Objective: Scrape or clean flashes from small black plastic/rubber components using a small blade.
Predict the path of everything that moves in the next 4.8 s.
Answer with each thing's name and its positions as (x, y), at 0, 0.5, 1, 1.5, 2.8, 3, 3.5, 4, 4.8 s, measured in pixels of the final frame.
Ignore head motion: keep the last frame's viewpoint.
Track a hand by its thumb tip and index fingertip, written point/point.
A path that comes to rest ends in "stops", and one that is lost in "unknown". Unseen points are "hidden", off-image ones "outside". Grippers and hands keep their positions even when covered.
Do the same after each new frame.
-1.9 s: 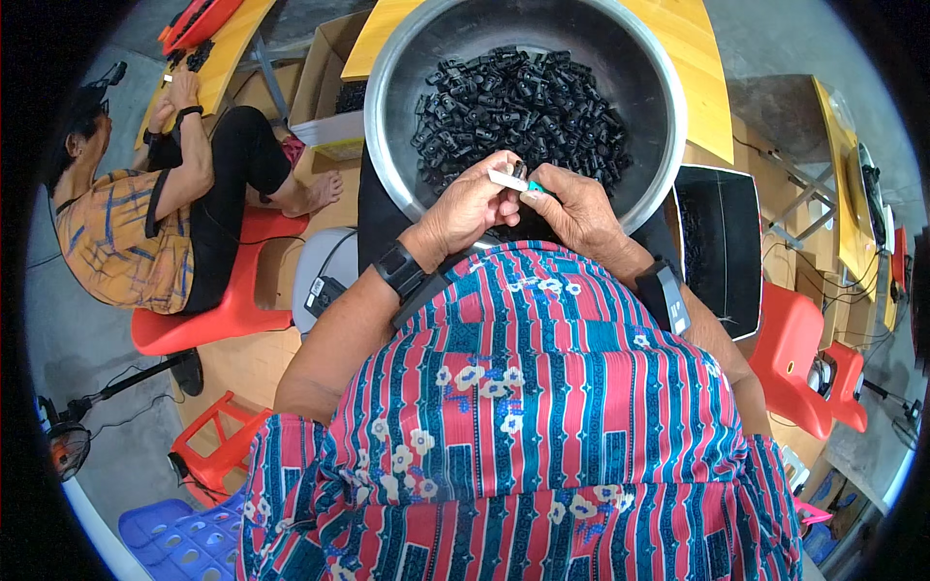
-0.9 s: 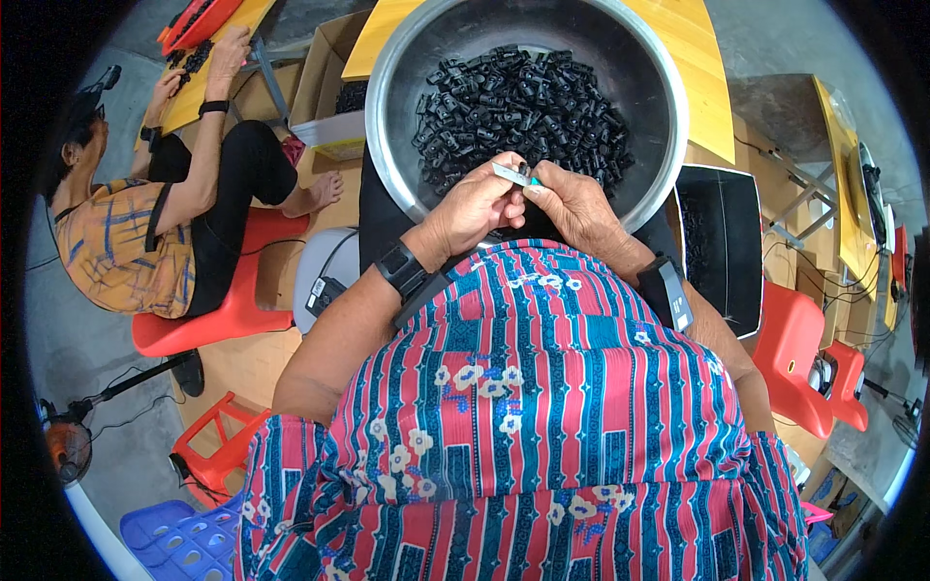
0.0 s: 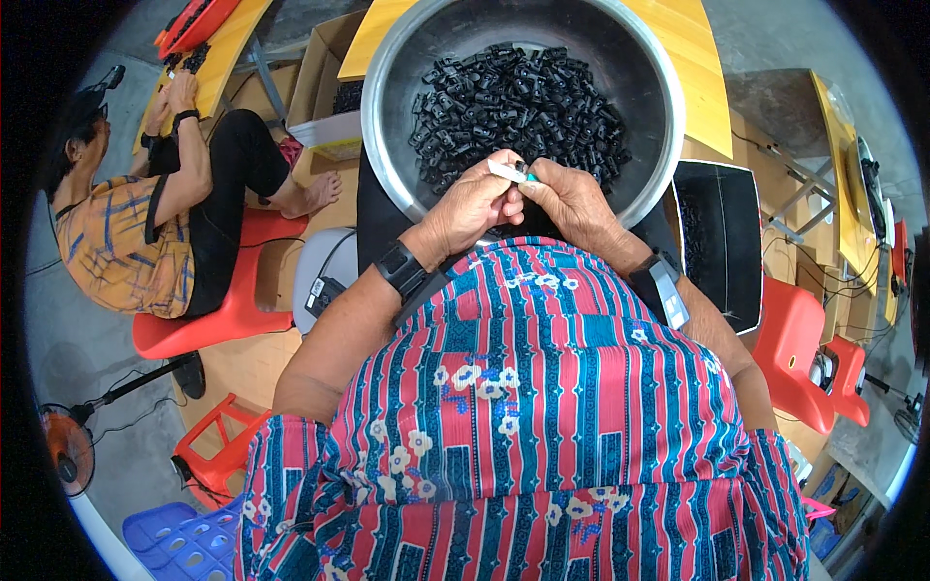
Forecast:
small blade with teal handle: (523, 177) (522, 182) (521, 183) (521, 181) (525, 174) (532, 168) (532, 181) (525, 188) (592, 144)
small black plastic component: (520, 167) (519, 170) (519, 172) (520, 170) (518, 177) (516, 174) (505, 173) (499, 168) hidden
left hand: (514, 170)/(526, 174) (512, 168)/(525, 177) (512, 169)/(524, 178) (513, 170)/(527, 178) (511, 168)/(526, 176) (508, 163)/(520, 175) (504, 165)/(518, 167) (499, 164)/(507, 159) (497, 156)/(506, 161)
right hand: (527, 184)/(536, 191) (526, 188)/(534, 193) (524, 191)/(531, 194) (526, 187)/(532, 194) (526, 185)/(533, 190) (535, 179)/(541, 186) (526, 194)/(516, 157) (520, 202)/(508, 160) (570, 152)/(561, 134)

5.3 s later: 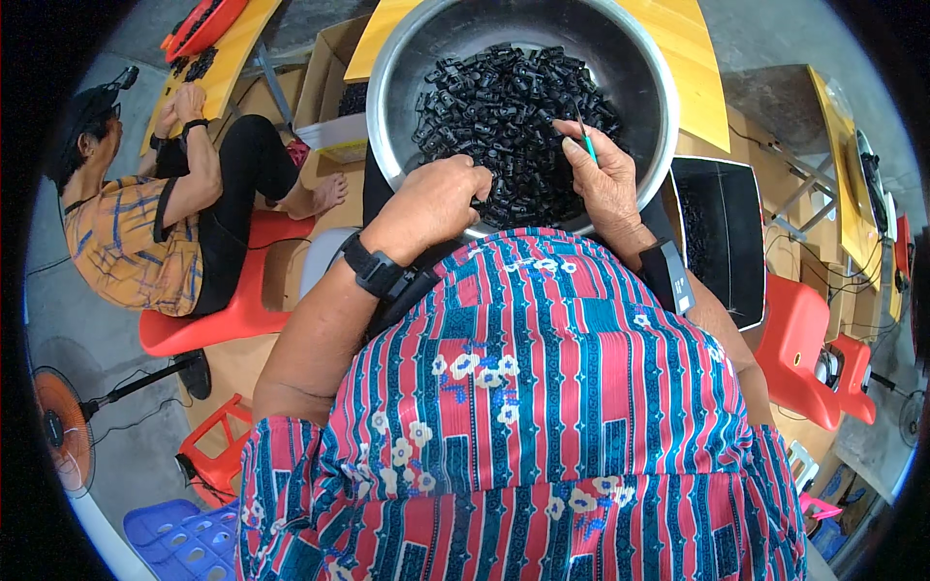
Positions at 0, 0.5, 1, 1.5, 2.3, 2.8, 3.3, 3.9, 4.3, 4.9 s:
small blade with teal handle: (586, 139) (580, 140) (575, 141) (567, 153) (563, 150) (535, 164) (527, 172) (526, 171) (537, 151) (534, 172)
small black plastic component: hidden hidden (496, 174) (543, 161) (531, 167) (519, 162) (522, 164) (524, 163) (523, 163) (511, 157)
left hand: (469, 212)/(479, 193) (471, 213)/(475, 198) (500, 185)/(495, 176) (521, 155)/(533, 165) (519, 163)/(528, 173) (511, 159)/(518, 161) (512, 166)/(519, 160) (513, 163)/(523, 160) (514, 158)/(523, 158) (508, 156)/(513, 158)
right hand: (567, 148)/(557, 132) (563, 150)/(553, 134) (559, 155)/(550, 139) (539, 178)/(537, 145) (548, 163)/(536, 152) (543, 171)/(550, 179) (531, 181)/(542, 183) (532, 180)/(542, 184) (543, 164)/(551, 171) (529, 187)/(523, 151)

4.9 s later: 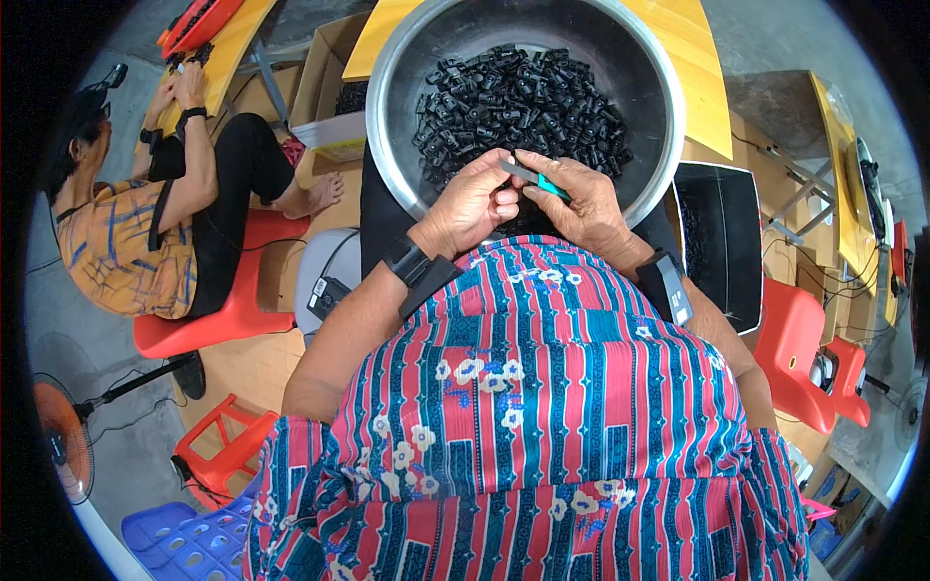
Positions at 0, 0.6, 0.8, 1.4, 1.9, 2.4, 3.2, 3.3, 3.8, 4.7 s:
small blade with teal handle: (536, 179) (550, 175) (552, 166) (559, 164) (554, 165) (551, 163) (527, 180) stops
small black plastic component: (513, 163) (516, 165) (527, 172) (540, 173) (535, 173) (523, 171) stops
left hand: (509, 162)/(514, 164) (509, 161)/(509, 162) (518, 165)/(521, 171) (517, 167)/(533, 175) (522, 167)/(531, 177) (515, 162)/(530, 172) (516, 163)/(519, 173) (516, 164)/(519, 172) (518, 167)/(520, 172) (521, 168)/(522, 180)
right hand: (531, 194)/(525, 157) (536, 193)/(531, 160) (534, 188)/(536, 153) (534, 192)/(538, 157) (534, 193)/(535, 158) (539, 182)/(539, 162) (529, 193)/(537, 191) stops

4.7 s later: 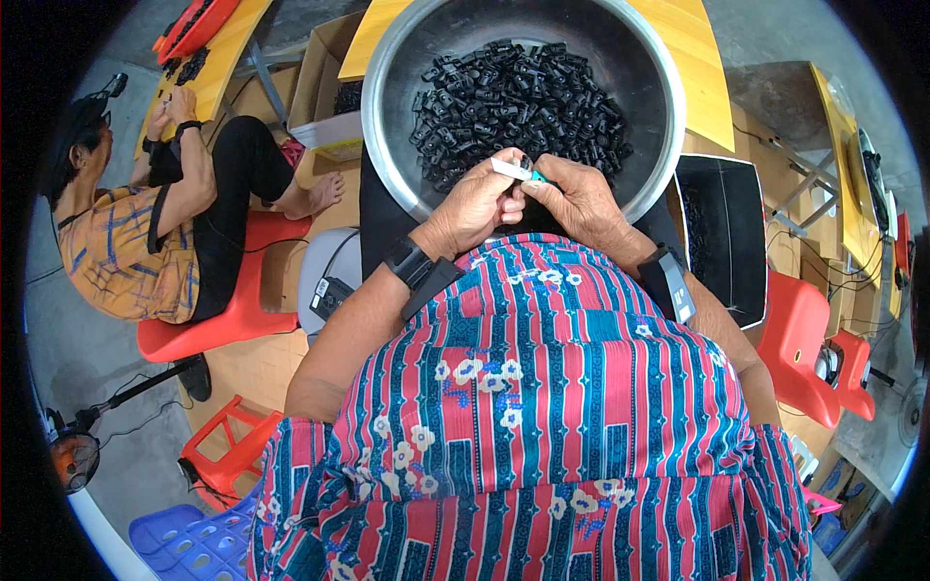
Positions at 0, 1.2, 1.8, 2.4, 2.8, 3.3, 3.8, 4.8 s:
small blade with teal handle: (526, 174) (525, 176) (526, 174) (537, 175) (528, 182) (549, 164) (556, 159) (552, 149)
right hand: (528, 186)/(541, 186) (527, 187)/(540, 189) (528, 185)/(540, 187) (531, 185)/(523, 151) (530, 191)/(515, 156) (533, 187)/(533, 152) (531, 183)/(532, 150) (549, 165)/(546, 166)

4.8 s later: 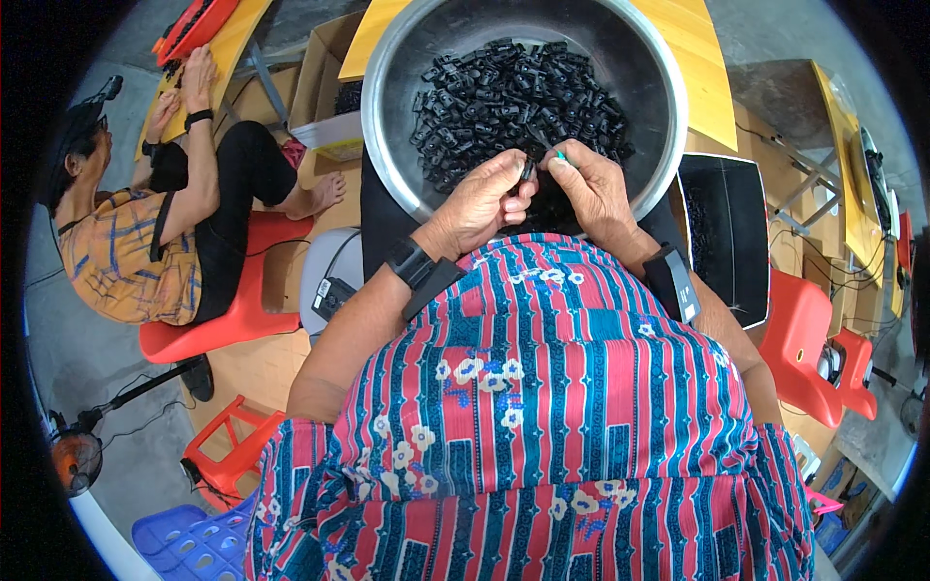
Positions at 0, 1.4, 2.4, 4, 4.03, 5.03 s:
small blade with teal handle: (554, 148) (538, 165) hidden (566, 153) (566, 153) (555, 160)
small black plastic component: hidden hidden (522, 208) (547, 162) (547, 163) (542, 173)
left hand: (520, 159)/(530, 169) (515, 161)/(527, 158) (510, 203)/(516, 197) (526, 169)/(530, 168) (526, 170)/(531, 169) (528, 176)/(540, 181)

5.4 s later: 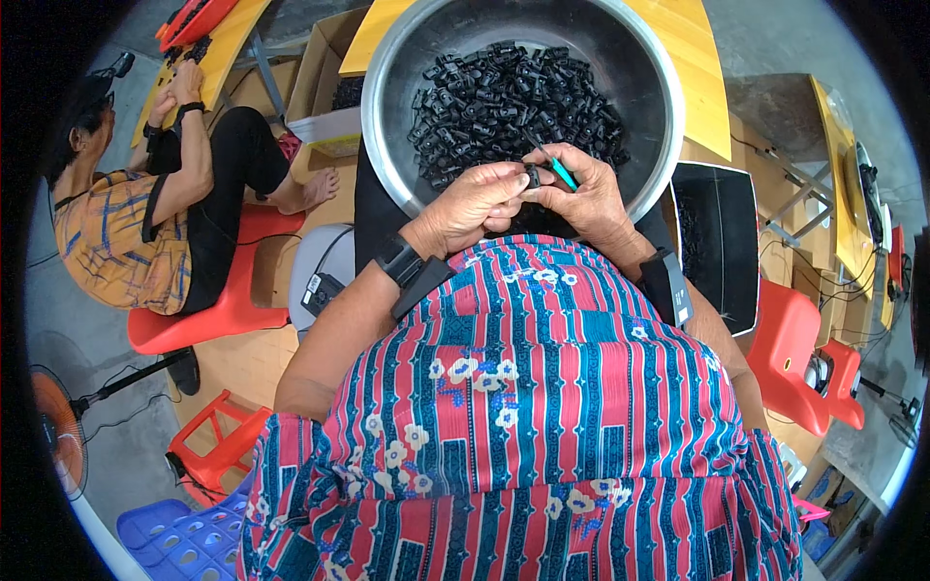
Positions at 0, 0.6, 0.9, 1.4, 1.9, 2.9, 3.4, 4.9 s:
small blade with teal handle: (551, 161) (549, 162) (551, 157) (521, 177) stops
small black plastic component: (538, 176) (532, 179) (522, 170) stops
left hand: (521, 177)/(540, 181) (523, 176)/(532, 179) (517, 168)/(526, 175) stops
right hand: (526, 196)/(530, 160) (527, 194)/(532, 159) (532, 186)/(540, 160) (523, 190)/(537, 188) stops

